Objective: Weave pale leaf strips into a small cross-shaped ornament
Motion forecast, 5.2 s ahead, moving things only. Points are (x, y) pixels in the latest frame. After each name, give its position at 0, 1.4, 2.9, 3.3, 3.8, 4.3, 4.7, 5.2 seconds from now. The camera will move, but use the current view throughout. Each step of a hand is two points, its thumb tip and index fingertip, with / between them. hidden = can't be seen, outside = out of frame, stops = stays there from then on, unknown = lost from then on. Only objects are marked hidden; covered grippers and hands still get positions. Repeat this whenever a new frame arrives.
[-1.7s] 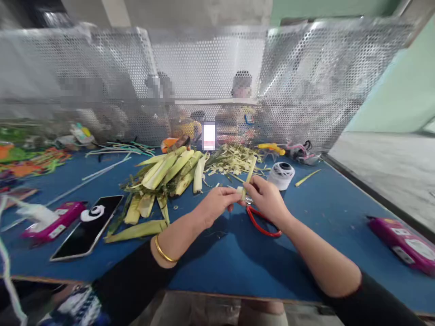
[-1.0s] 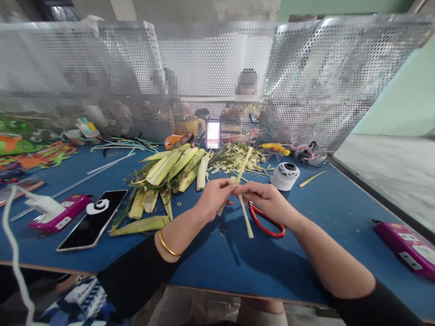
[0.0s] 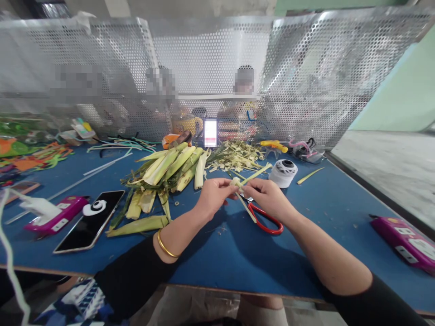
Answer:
cross of woven pale leaf strips: (237, 185) (237, 189) (232, 183) (233, 184) (234, 182) (234, 184) (238, 192) (242, 196)
left hand: (240, 187)/(239, 189) (249, 200)/(242, 207) (241, 184)/(237, 186) (240, 185)/(238, 186) (239, 182)/(234, 187) (240, 184)/(235, 189) (246, 187)/(241, 198) (248, 198)/(246, 205)
right hand: (243, 187)/(247, 199) (251, 176)/(251, 171) (225, 214)/(228, 222) (222, 224)/(218, 226) (239, 190)/(242, 197) (243, 196)/(248, 204) (247, 177)/(246, 184) (251, 172)/(252, 177)

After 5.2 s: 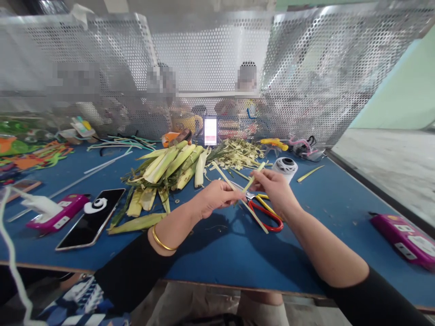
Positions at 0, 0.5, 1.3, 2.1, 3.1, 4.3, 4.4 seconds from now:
cross of woven pale leaf strips: (242, 194) (244, 204) (241, 195) (235, 176) (236, 166) (240, 197) (239, 198)
left hand: (248, 195)/(246, 202) (257, 207)/(241, 217) (248, 186)/(249, 205) (244, 181)/(244, 179) (225, 193)/(238, 166) (252, 198)/(247, 204) (252, 196)/(246, 204)
right hand: (251, 170)/(251, 175) (236, 190)/(242, 194) (249, 175)/(246, 186) (236, 189)/(242, 200) (243, 181)/(246, 196) (248, 174)/(248, 183) (248, 174)/(248, 182)

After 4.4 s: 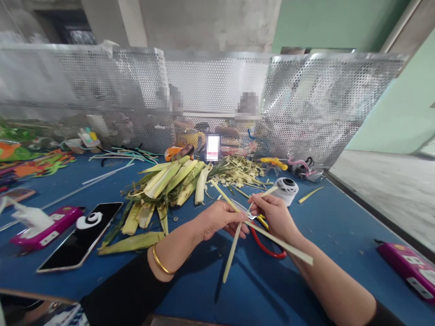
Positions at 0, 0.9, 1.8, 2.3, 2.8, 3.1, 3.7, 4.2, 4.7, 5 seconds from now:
cross of woven pale leaf strips: (242, 217) (237, 206) (239, 204) (236, 199) (236, 203) (250, 237) (235, 206) (237, 205) (240, 204) (242, 208)
left hand: (256, 216)/(249, 225) (242, 206)/(241, 210) (247, 204)/(245, 206) (245, 201)/(242, 202) (240, 202)/(239, 208) (261, 238)/(254, 247) (240, 205)/(239, 211) (241, 205)/(243, 206) (246, 206)/(245, 203) (249, 210)/(248, 210)
right hand: (251, 193)/(251, 201) (241, 218)/(251, 224) (262, 187)/(260, 192) (235, 218)/(245, 230) (243, 208)/(247, 218) (243, 202)/(250, 212) (244, 210)/(248, 219) (241, 211)/(244, 219) (247, 201)/(245, 206) (246, 201)/(252, 212)

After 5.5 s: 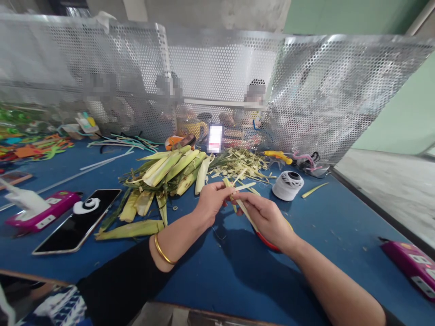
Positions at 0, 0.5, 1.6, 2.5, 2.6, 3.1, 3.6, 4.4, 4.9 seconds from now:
cross of woven pale leaf strips: (232, 190) (246, 202) (242, 195) (245, 198) (245, 199) (244, 196) (244, 204) (251, 218) (243, 203)
left hand: (236, 190)/(235, 193) (255, 208)/(255, 208) (246, 198)/(245, 200) (244, 203)/(247, 205) (245, 202)/(247, 205) (243, 199)/(242, 201) (245, 208)/(244, 214) (258, 220)/(251, 229) (250, 206)/(242, 214)
right hand: (243, 203)/(231, 200) (254, 190)/(257, 203) (260, 185)/(258, 192) (249, 200)/(252, 205) (248, 198)/(253, 203) (250, 201)/(250, 206) (244, 201)/(245, 206) (256, 185)/(256, 194) (249, 197)/(250, 207)

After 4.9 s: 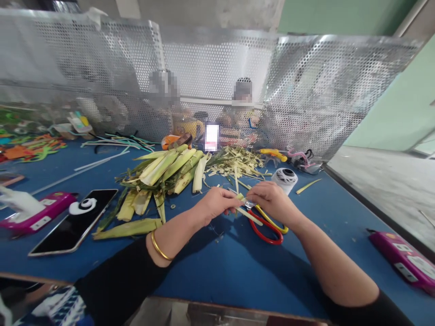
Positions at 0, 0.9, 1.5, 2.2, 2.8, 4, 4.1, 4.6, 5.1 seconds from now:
cross of woven pale leaf strips: (240, 200) (234, 189) (233, 191) (239, 201) (234, 197) (242, 209) (242, 208) (245, 220) (239, 201)
left hand: (246, 203)/(239, 211) (243, 191)/(238, 194) (239, 186)/(237, 192) (251, 201)/(242, 209) (248, 197)/(234, 204) (251, 211)/(238, 223) (253, 210)/(239, 221) (256, 226)/(239, 229) (243, 191)/(243, 207)
right hand: (245, 194)/(247, 204) (234, 210)/(234, 220) (243, 193)/(243, 198) (243, 191)/(249, 201) (241, 201)/(248, 210) (239, 199)/(240, 205) (241, 195)/(243, 202) (239, 197)/(243, 204) (248, 185)/(252, 196)

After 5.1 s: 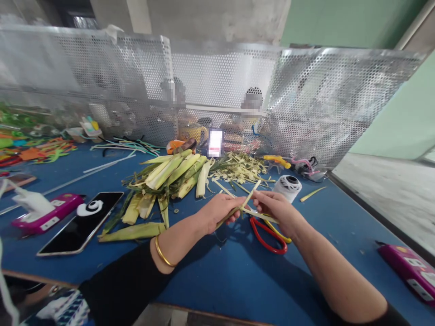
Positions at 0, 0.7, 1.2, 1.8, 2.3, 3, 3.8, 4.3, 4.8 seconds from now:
cross of woven pale leaf strips: (242, 207) (237, 191) (239, 196) (237, 196) (236, 195) (240, 204) (238, 195) (231, 195) (235, 197)
left hand: (247, 197)/(246, 214) (244, 194)/(242, 192) (244, 200)/(239, 195) (245, 197)/(240, 203) (238, 188)/(240, 201) (245, 203)/(244, 214) (241, 191)/(243, 202) (238, 194)/(237, 200) (238, 194)/(240, 196)
right hand: (252, 191)/(256, 202) (252, 194)/(253, 204) (238, 210)/(241, 228) (243, 204)/(247, 217) (249, 192)/(245, 209) (259, 187)/(259, 188) (255, 180)/(253, 184) (239, 199)/(242, 211) (237, 200)/(236, 205)

